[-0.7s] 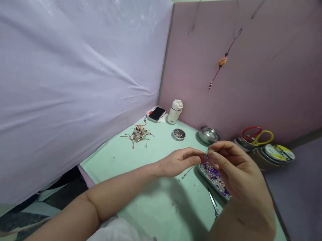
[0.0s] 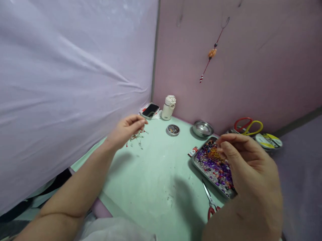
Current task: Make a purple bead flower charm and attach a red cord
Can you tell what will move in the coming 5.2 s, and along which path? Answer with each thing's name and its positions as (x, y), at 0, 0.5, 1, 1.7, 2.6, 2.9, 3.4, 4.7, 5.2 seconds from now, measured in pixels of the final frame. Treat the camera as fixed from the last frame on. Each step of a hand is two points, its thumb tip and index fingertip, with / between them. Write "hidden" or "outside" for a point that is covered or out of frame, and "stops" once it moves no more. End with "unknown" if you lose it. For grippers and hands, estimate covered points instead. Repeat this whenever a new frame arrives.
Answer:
left hand: (146, 121)/(146, 124) (150, 127)/(148, 122) (162, 129)/(159, 128) (157, 128)/(158, 128) (165, 123)/(165, 124) (162, 124)/(161, 126) (166, 131)/(165, 131) (160, 129)/(158, 130) (159, 132)/(159, 133)
right hand: (221, 142)/(222, 137) (257, 146)/(257, 144) (245, 145)/(246, 141) (222, 137)/(222, 135) (222, 136)/(220, 134) (224, 138)/(222, 135) (229, 141)/(227, 138) (193, 136)/(191, 138) (193, 136)/(191, 139)

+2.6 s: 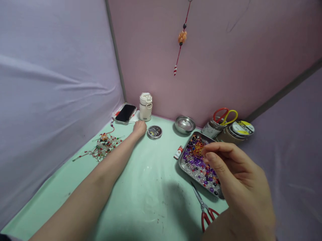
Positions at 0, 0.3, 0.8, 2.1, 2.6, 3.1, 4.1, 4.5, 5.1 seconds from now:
left hand: (145, 126)/(146, 127) (140, 129)/(141, 131) (145, 140)/(143, 141) (139, 137)/(138, 137) (139, 139)/(140, 139) (142, 136)/(140, 133) (160, 154)/(157, 154) (166, 141)/(162, 142) (161, 145)/(157, 133)
right hand: (208, 152)/(205, 148) (210, 154)/(207, 149) (217, 160)/(214, 154) (176, 141)/(174, 143) (175, 141)/(174, 144) (175, 142)/(173, 144) (170, 144)/(167, 146) (171, 151)/(164, 148) (186, 150)/(183, 153)

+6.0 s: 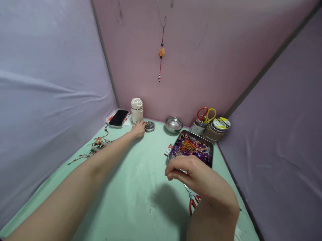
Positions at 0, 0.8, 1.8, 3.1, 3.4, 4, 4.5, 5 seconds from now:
small round tin of beads: (149, 126) (145, 127) (145, 127) (157, 123) (153, 127) stops
left hand: (144, 129)/(148, 124) (152, 150)/(158, 153) (143, 156)/(143, 155) (156, 120)/(153, 115) (149, 134)/(148, 132) unknown
right hand: (169, 174)/(166, 181) (148, 185)/(147, 191) (143, 185)/(144, 186) unknown

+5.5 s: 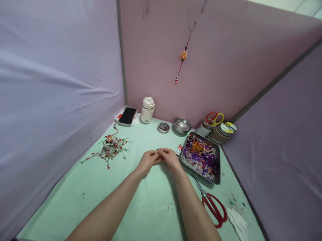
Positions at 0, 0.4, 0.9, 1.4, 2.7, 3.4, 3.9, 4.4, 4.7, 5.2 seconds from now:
red-handled scissors: (207, 199) (207, 199) (207, 199) (207, 199) (207, 199) (207, 198) (202, 201) (173, 158) (165, 149) (170, 162)
clear beading line: (159, 153) (159, 152) (158, 148) stops
left hand: (163, 153)/(161, 156) (162, 153)/(159, 156) (159, 145)/(160, 148) (161, 145)/(158, 149) (160, 145)/(158, 147) stops
right hand: (158, 150)/(157, 151) (159, 144)/(158, 147) (158, 144)/(158, 147) (160, 142)/(159, 144) (163, 139)/(161, 144) (210, 201)/(207, 198) (207, 213)/(207, 210) (167, 159)/(176, 164) (161, 144)/(167, 154) (166, 165)/(175, 168)

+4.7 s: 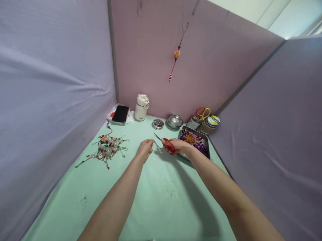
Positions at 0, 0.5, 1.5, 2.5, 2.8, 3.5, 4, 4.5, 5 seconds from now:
red-handled scissors: (165, 143) (172, 154) (192, 180) stops
clear beading line: (154, 142) (156, 141) (172, 148) (175, 150) (173, 149) (158, 139) (167, 147) (173, 152) (175, 153)
left hand: (156, 141)/(153, 142) (157, 140)/(154, 142) (171, 149)/(169, 151) (173, 150)/(173, 150) (172, 149)/(170, 151) (159, 138)/(157, 138) (167, 148)/(167, 148) (172, 151)/(171, 153) (174, 153)/(174, 154)
right hand: (160, 139)/(166, 148) (166, 158)/(174, 160) (176, 148)/(174, 148) (177, 149)/(176, 152) (175, 150)/(174, 150) (180, 187)/(176, 189) unknown

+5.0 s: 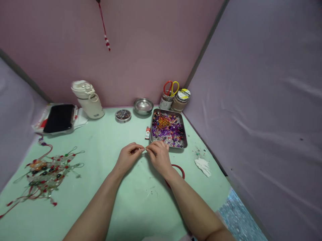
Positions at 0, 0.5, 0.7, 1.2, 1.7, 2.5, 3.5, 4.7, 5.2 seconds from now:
clear beading line: (145, 149) (142, 148) (141, 147) stops
bundle of orange cords: (164, 123) (164, 123) (164, 123) (164, 123) (161, 123) (158, 128) stops
left hand: (144, 149)/(144, 150) (142, 148)/(142, 149) (141, 147)/(141, 149) (141, 147)/(141, 149) (140, 147)/(140, 150) stops
right hand: (147, 148)/(145, 150) (155, 145)/(152, 145) (181, 124)/(179, 123) (179, 119)/(175, 116) (161, 127)/(163, 117) (181, 118)/(177, 118) (175, 128)/(174, 129) (145, 146)/(146, 144) (144, 147)/(146, 144)

